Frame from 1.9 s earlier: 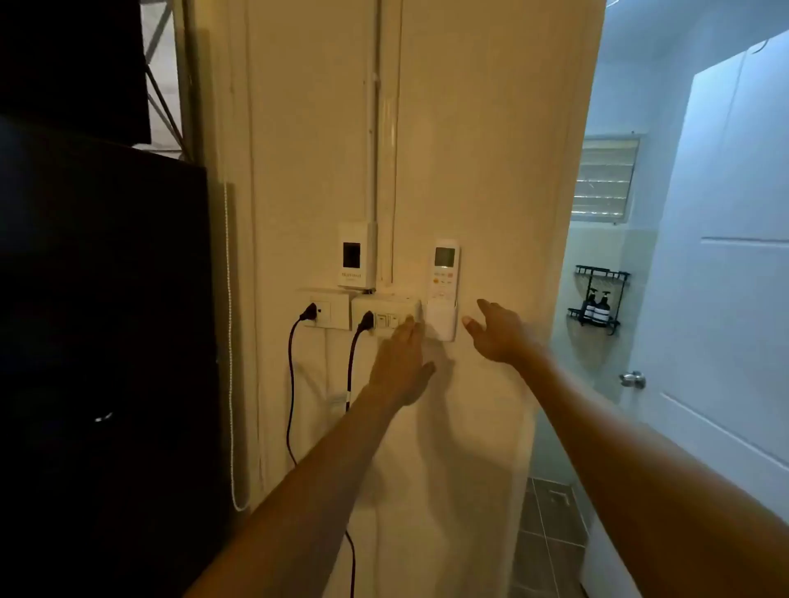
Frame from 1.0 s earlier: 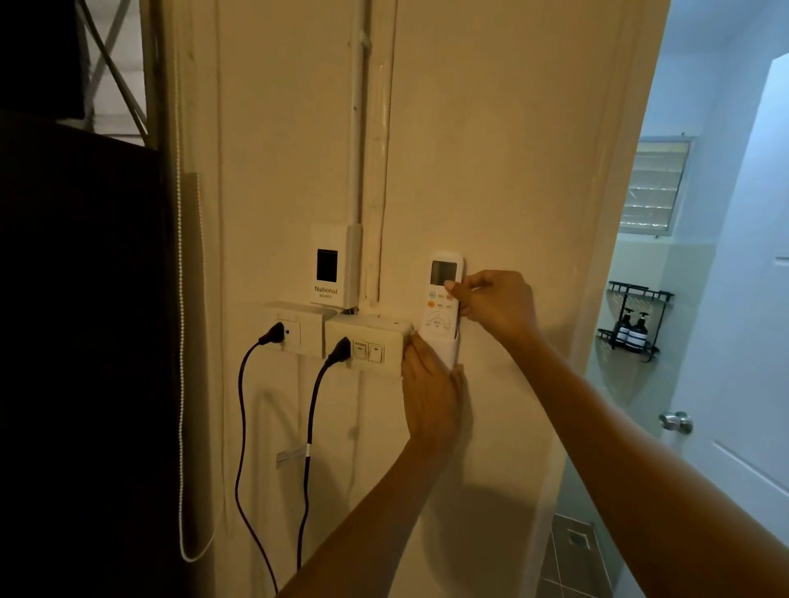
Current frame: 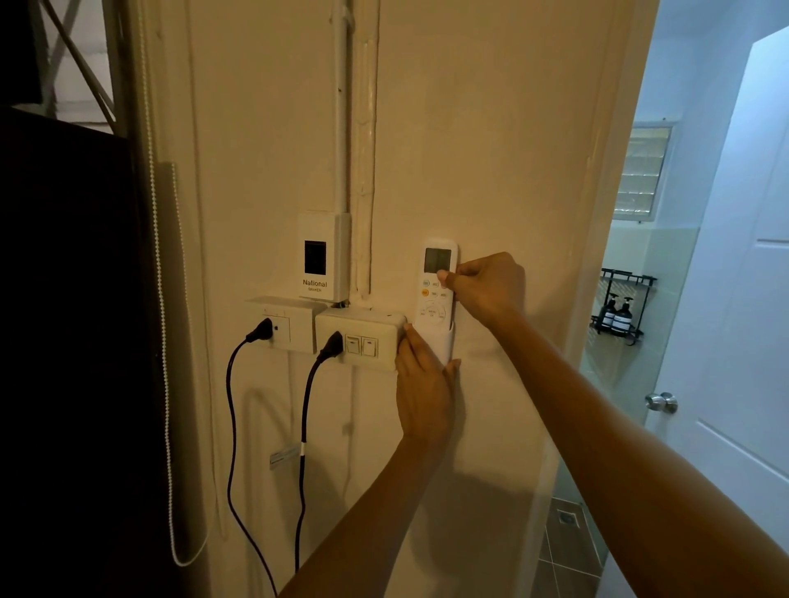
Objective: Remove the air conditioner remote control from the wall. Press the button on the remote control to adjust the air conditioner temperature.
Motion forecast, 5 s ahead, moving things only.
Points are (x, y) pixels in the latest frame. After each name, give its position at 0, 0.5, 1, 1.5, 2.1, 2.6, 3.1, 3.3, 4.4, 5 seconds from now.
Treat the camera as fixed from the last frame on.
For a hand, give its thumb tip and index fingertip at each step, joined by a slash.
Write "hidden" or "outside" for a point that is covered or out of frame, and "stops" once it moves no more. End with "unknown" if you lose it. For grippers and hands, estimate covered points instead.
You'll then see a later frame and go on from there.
white AUX air conditioner remote: (435, 300) (435, 278) (441, 260) (457, 307) (448, 337) (415, 365) (310, 418) (181, 536) hidden hidden
left hand: (458, 360)/(406, 326) (457, 359)/(406, 326) (456, 359)/(404, 321) (418, 332)/(415, 313) (434, 323)/(437, 328) (402, 358)/(408, 357) (286, 407)/(302, 399) (134, 525)/(174, 478) unknown
right hand: (440, 268)/(447, 278) (440, 248)/(444, 255) (448, 221)/(453, 234) (461, 271)/(464, 278) (456, 301)/(454, 303) (430, 345)/(425, 336) (329, 404)/(321, 385) (212, 505)/(208, 471) unknown

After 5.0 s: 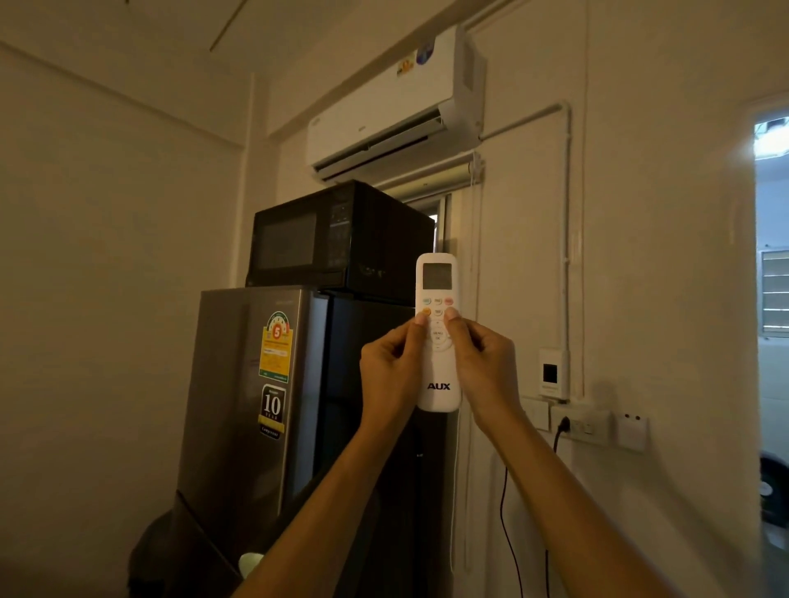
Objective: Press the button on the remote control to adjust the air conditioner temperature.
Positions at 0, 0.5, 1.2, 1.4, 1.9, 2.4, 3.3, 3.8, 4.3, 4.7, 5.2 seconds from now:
white AUX air conditioner remote: (438, 332) (440, 316) (439, 299) (437, 289) (435, 276) (434, 276) (439, 277) (438, 278) stops
left hand: (420, 322)/(434, 319) (423, 307)/(433, 302) (420, 290)/(429, 287) (417, 280)/(428, 277) (416, 266)/(430, 267) (416, 267)/(430, 269) (421, 268)/(432, 268) (420, 267)/(432, 269) (419, 269)/(430, 270) stops
right hand: (450, 314)/(444, 318) (451, 300)/(447, 304) (450, 280)/(446, 285) (448, 270)/(445, 276) (444, 257)/(440, 265) (445, 257)/(440, 268) (449, 258)/(443, 266) (448, 260)/(443, 269) (445, 261)/(439, 272) stops

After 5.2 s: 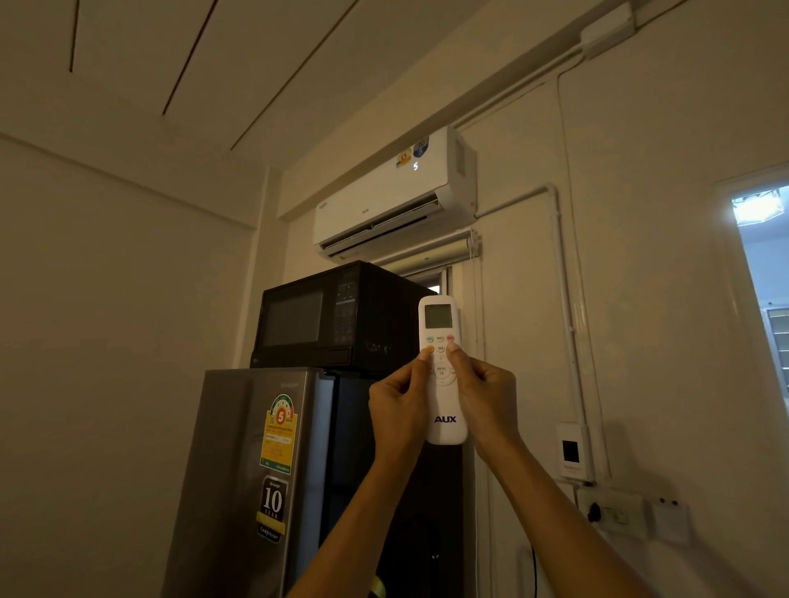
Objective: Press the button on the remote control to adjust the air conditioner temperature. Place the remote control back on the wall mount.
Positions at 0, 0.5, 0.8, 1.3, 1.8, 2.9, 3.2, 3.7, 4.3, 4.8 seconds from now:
white AUX air conditioner remote: (443, 369) (441, 369) (444, 371) (457, 420) (535, 492) (676, 522) (680, 496) (686, 467) (662, 464) (660, 471)
left hand: (424, 359)/(435, 359) (423, 360)/(434, 360) (425, 361)/(436, 359) (440, 413)/(451, 408) (515, 479)/(521, 474) (658, 514)/(665, 513) (652, 506)/(666, 515) (693, 524)/(645, 498) stops
right hand: (449, 350)/(446, 358) (449, 349)/(444, 358) (452, 353)/(447, 359) (466, 403)/(461, 407) (541, 476)/(535, 465) (685, 516)/(678, 508) (687, 491)/(683, 486) (689, 464)/(690, 460) (665, 461)/(668, 454) (664, 467)/(667, 460)

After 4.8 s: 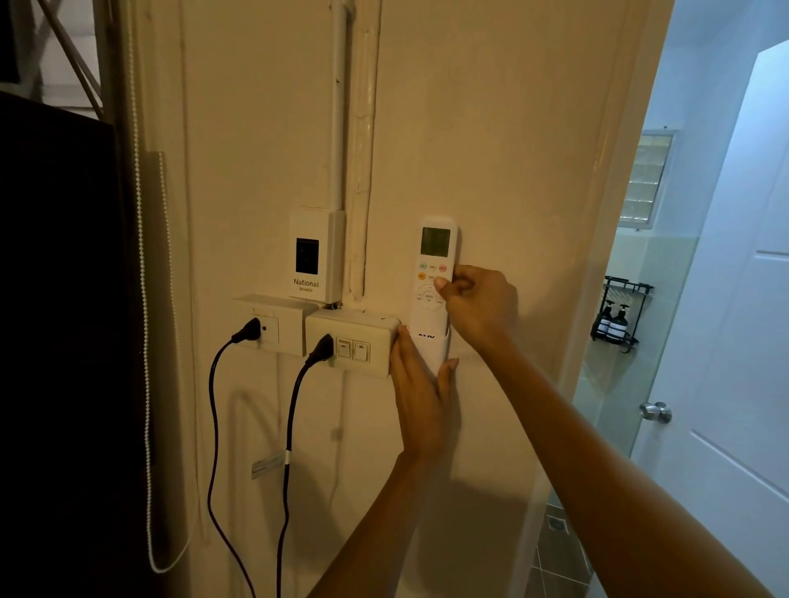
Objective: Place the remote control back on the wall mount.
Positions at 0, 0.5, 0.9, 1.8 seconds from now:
white AUX air conditioner remote: (430, 284) (431, 299) (431, 306) (430, 306)
right hand: (437, 279)/(444, 268) (437, 295)/(448, 290) (436, 299)/(447, 303) (534, 338)/(514, 344)

